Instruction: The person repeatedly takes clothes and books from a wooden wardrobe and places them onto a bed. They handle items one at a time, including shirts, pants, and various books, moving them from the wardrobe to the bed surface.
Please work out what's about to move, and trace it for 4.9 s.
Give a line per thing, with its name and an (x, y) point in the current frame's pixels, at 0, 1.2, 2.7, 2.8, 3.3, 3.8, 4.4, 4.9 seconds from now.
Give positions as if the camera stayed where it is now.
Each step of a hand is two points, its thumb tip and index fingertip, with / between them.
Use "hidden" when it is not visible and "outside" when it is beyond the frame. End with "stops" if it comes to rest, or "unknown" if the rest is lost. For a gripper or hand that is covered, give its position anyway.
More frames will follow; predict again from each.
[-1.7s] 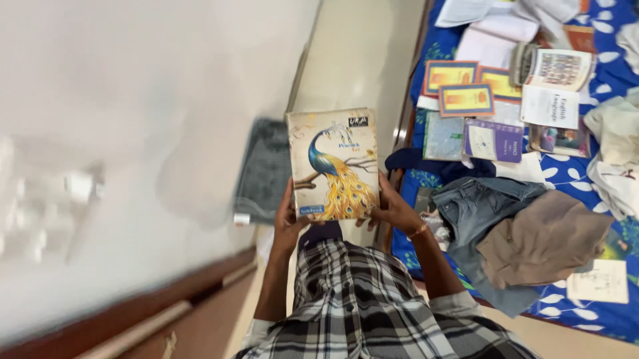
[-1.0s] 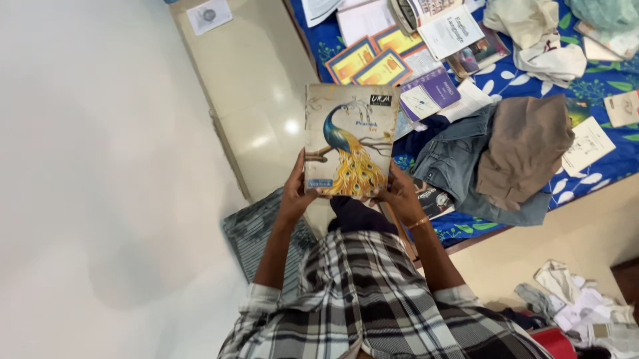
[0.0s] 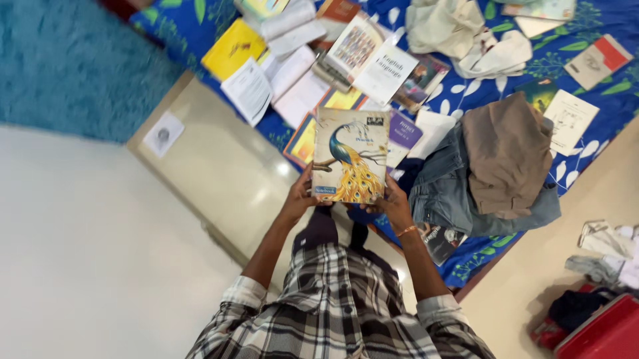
peacock cover notebook: (350, 157) (399, 100) stops
left hand: (321, 201)/(312, 162) (374, 112)/(377, 103) (595, 332)/(614, 320) (624, 343)/outside outside outside outside outside
right hand: (371, 198)/(379, 169) (401, 130)/(410, 126) outside outside outside outside outside outside

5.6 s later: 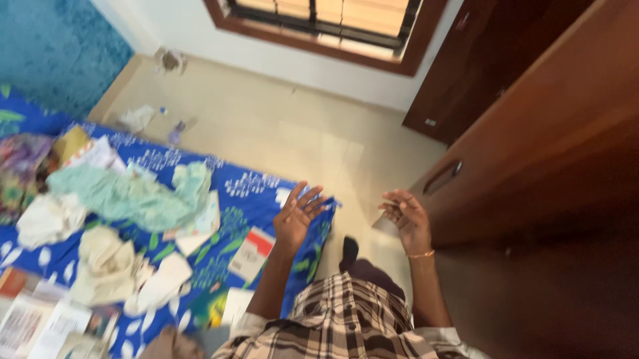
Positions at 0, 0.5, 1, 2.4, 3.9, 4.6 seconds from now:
light blue checked shirt: hidden outside outside outside (385, 66) (284, 56)
left hand: (291, 200)/(304, 183) (323, 108)/(334, 98) (359, 22)/(374, 20) outside (415, 36)/(421, 33) (300, 25)/(302, 26)
right hand: (403, 204)/(395, 193) (401, 120)/(394, 111) (437, 65)/(436, 61) outside (377, 14)/(376, 15) outside

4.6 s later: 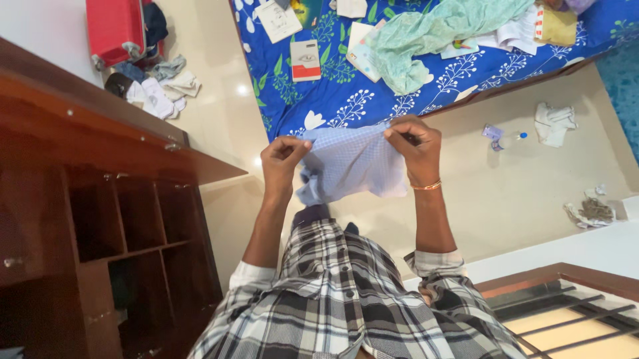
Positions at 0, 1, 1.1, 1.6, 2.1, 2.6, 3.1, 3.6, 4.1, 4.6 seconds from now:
light blue checked shirt: (351, 164) (353, 1) outside outside (333, 32) (322, 39) stops
left hand: (308, 144)/(304, 144) outside outside outside outside (293, 60)/(298, 61) (232, 153)/(233, 141) (155, 306)/(146, 292) (27, 333)/(18, 323) outside
right hand: (386, 134)/(390, 133) outside outside outside outside (386, 19)/(382, 24) (288, 77)/(280, 83) (148, 180)/(144, 188) (15, 216)/(13, 222) outside

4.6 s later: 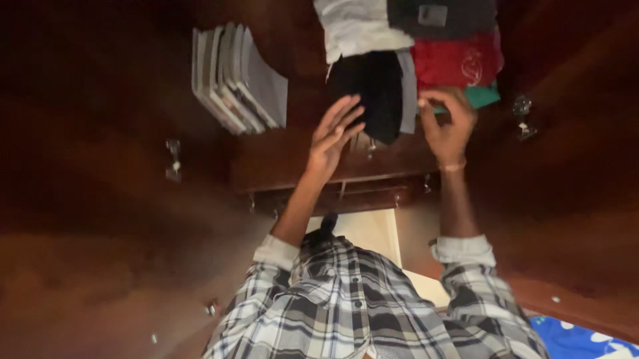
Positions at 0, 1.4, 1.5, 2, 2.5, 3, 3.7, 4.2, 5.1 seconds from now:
dark gray pants: (441, 18) (478, 51) (483, 88) (491, 292) outside outside outside outside outside
left hand: (341, 125)/(347, 96) (428, 98)/(418, 56) (431, 126)/(422, 81) (459, 289)/(460, 231) outside outside outside outside outside
right hand: (421, 97)/(424, 92) (427, 118)/(451, 107) (435, 161)/(457, 151) (618, 353)/(595, 326) outside outside outside outside unknown

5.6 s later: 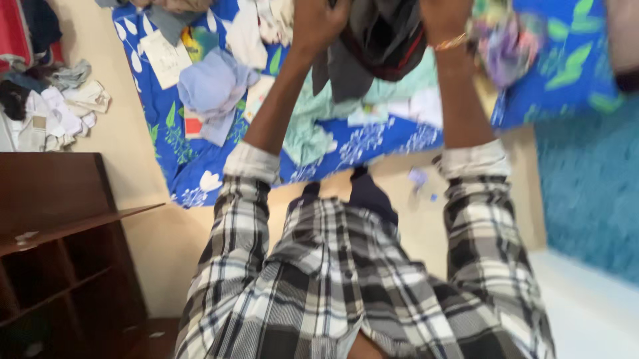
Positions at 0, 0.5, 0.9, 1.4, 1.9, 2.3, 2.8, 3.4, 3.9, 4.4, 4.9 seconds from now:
dark gray pants: (354, 95) (367, 37) (350, 58) (343, 68) stops

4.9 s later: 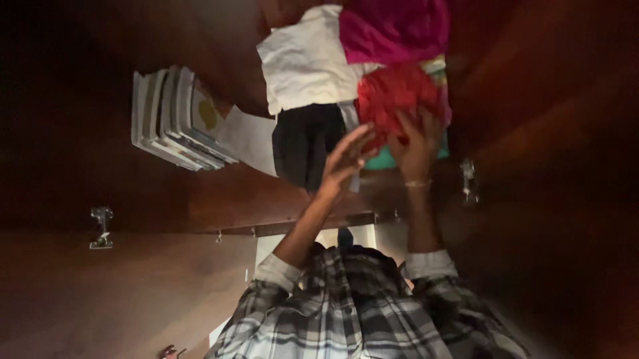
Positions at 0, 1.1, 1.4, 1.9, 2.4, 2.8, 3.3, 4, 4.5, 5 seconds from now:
red garment: (397, 100) (375, 285) outside outside outside outside outside outside outside outside
left hand: (363, 162)/(364, 126) (358, 278)/(386, 273) outside outside outside outside outside outside outside outside
right hand: (393, 131)/(403, 109) (391, 338)/(397, 339) outside outside outside outside outside outside outside outside

